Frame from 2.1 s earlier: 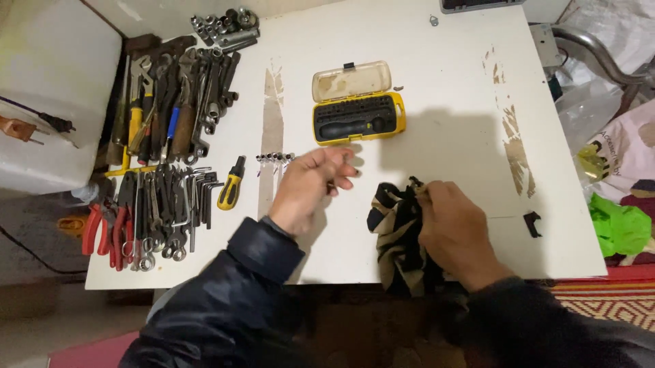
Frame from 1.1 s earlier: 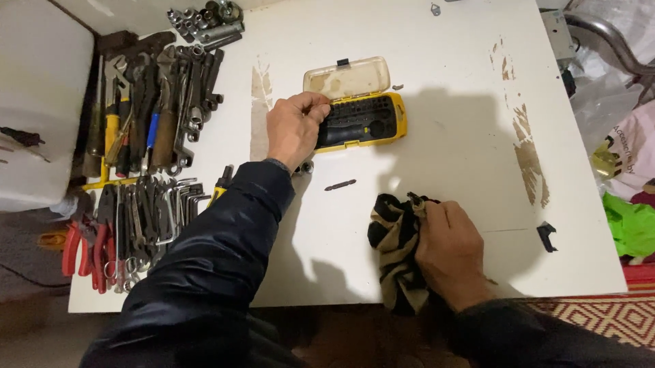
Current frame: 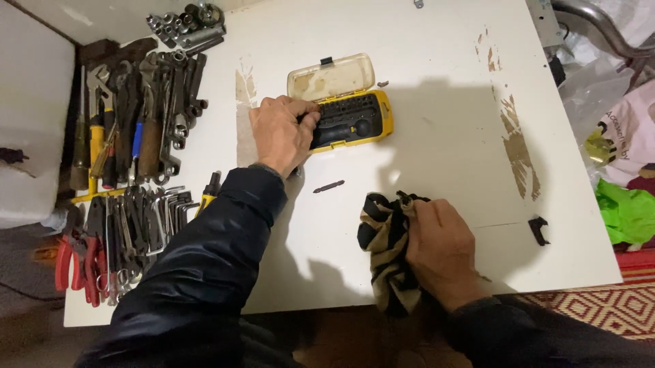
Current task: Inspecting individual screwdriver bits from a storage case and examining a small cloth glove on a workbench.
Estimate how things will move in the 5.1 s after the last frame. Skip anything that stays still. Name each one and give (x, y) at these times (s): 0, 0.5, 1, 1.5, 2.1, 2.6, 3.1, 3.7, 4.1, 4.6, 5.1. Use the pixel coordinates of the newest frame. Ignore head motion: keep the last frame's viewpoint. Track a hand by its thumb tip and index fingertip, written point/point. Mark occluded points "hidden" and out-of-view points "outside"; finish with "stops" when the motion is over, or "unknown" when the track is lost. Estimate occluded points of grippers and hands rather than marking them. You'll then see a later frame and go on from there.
black and beige striped cloth: (390, 251) (390, 250) (391, 249) (390, 249) (385, 265) (354, 273) (342, 276) (355, 267) (360, 247) (382, 242) (355, 264)
left hand: (314, 115)/(318, 113) (348, 108)/(346, 104) (348, 106)/(344, 104) (339, 107)/(335, 102) (344, 204)/(351, 194) (343, 226)/(353, 229) (342, 220)/(359, 231) (340, 217)/(355, 235) (350, 224)/(353, 243) (340, 217)/(346, 234) (351, 227)/(342, 255)
right hand: (420, 210)/(414, 214) (422, 212)/(415, 211) (422, 211)/(415, 212) (423, 209)/(418, 213) (402, 200)/(389, 209) (355, 208)/(345, 224) (343, 220)/(335, 234) (363, 217)/(356, 206) (371, 217)/(374, 205) (410, 212)/(399, 188) (357, 250)/(365, 233)

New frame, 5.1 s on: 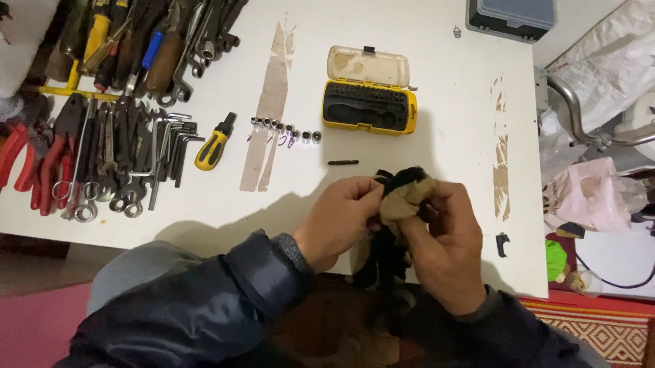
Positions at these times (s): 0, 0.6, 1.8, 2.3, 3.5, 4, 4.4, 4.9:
black and beige striped cloth: (395, 220) (411, 214) (407, 219) (406, 219) (404, 224) (407, 225) (416, 217) (405, 231)
left hand: (385, 192)/(377, 212) (389, 192)/(391, 211) (395, 198)/(395, 215) (395, 201)/(391, 218) (392, 211)/(377, 224) (403, 214)/(396, 232) (388, 192)/(393, 212) (384, 219)/(387, 218)
right hand: (400, 208)/(412, 195) (435, 190)/(438, 179) (421, 199)/(410, 190) (417, 210)/(409, 211) (415, 215)/(409, 223) (430, 218)/(410, 211) (445, 200)/(443, 187) (418, 218)/(408, 223)

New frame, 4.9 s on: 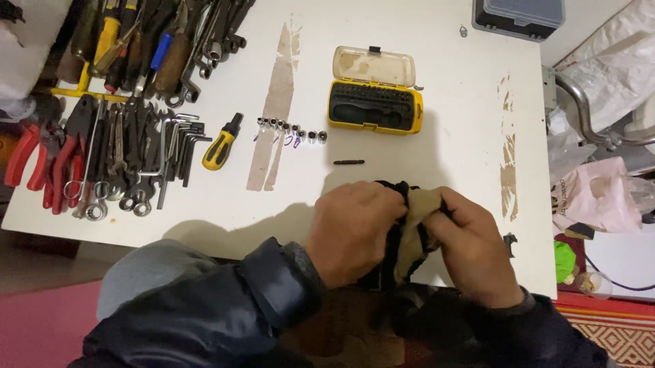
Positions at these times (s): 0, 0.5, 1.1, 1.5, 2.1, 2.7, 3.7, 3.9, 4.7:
black and beige striped cloth: (411, 229) (413, 225) (411, 228) (404, 229) (417, 215) (423, 220) (418, 223) (419, 230) (415, 231)
left hand: (391, 217)/(394, 216) (406, 202)/(401, 215) (397, 212)/(389, 214) (393, 214)/(379, 227) (409, 223)/(393, 235) (425, 218)/(399, 223) (405, 207)/(401, 196) (407, 200)/(408, 201) (407, 209)/(390, 223)
right hand: (425, 216)/(415, 221) (433, 210)/(424, 207) (423, 226)/(419, 220) (421, 214)/(413, 218) (439, 200)/(430, 206) (440, 197)/(430, 183) (427, 208)/(410, 194) (429, 207)/(422, 215) (427, 222)/(419, 226)

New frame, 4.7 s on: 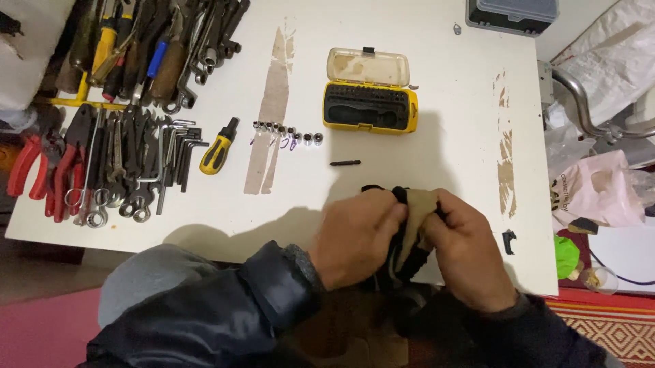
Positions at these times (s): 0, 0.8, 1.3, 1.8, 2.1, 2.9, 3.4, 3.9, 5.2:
black and beige striped cloth: (409, 230) (416, 218) (408, 232) (402, 228) (409, 225) (407, 234) (414, 232) (434, 221) (428, 233)
left hand: (400, 208)/(384, 223) (391, 185)/(377, 218) (394, 207)/(380, 219) (393, 186)/(382, 216) (404, 206)/(385, 219) (399, 207)/(398, 235) (403, 215)/(399, 229) (393, 203)/(400, 200) (399, 212)/(401, 215)
right hand: (422, 221)/(414, 225) (444, 194)/(437, 195) (416, 223)/(402, 221) (416, 206)/(405, 215) (414, 209)/(404, 201) (428, 226)/(422, 230) (422, 225)/(419, 216) (455, 199)/(445, 184) (437, 210)/(424, 197)

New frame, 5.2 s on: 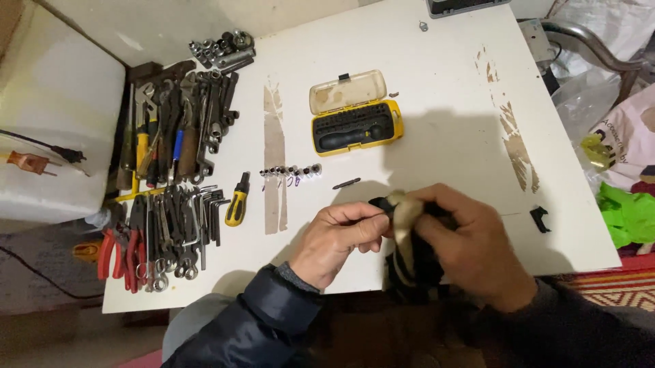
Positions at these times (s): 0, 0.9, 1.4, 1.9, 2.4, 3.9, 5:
black and beige striped cloth: (409, 237) (431, 229) (430, 221) (428, 221) (427, 220) (428, 227) (434, 222)
left hand: (384, 223)/(389, 224) (318, 113)/(319, 109) (328, 112)/(331, 107) (330, 111)/(334, 107) (331, 111)/(335, 105) (338, 116)/(343, 115) (351, 109)/(353, 112)
right hand: (411, 213)/(398, 204) (457, 198)/(446, 181) (454, 198)/(441, 181) (449, 200)/(437, 185) (448, 200)/(439, 186) (453, 209)/(437, 191) (448, 210)/(435, 190)

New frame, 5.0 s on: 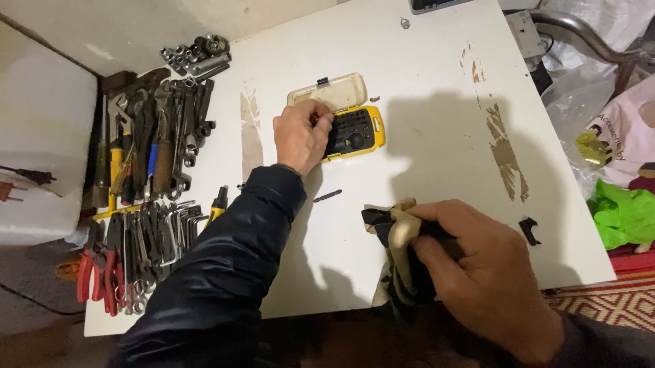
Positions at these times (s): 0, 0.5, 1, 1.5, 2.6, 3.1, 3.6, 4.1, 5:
black and beige striped cloth: (405, 251) (420, 239) (423, 240) (411, 255) (401, 270) (402, 267) (393, 271) (400, 266) (394, 265)
small dark screwdriver bit: hidden (328, 123) (353, 156) (382, 199) hidden hidden hidden hidden hidden
left hand: (326, 118)/(330, 120) (322, 122)/(329, 114) (347, 156)/(355, 141) (374, 204)/(378, 183) (382, 232)/(387, 240) (382, 245)/(388, 246) (390, 247)/(370, 261) (383, 246)/(377, 269) (377, 230)/(375, 257)
right hand: (419, 238)/(406, 215) (461, 188)/(445, 167) (462, 179)/(448, 157) (421, 212)/(400, 184) (426, 250)/(398, 228) (426, 248)/(407, 228) (409, 258)/(400, 251) (408, 247)/(411, 262) (411, 249)/(398, 216)

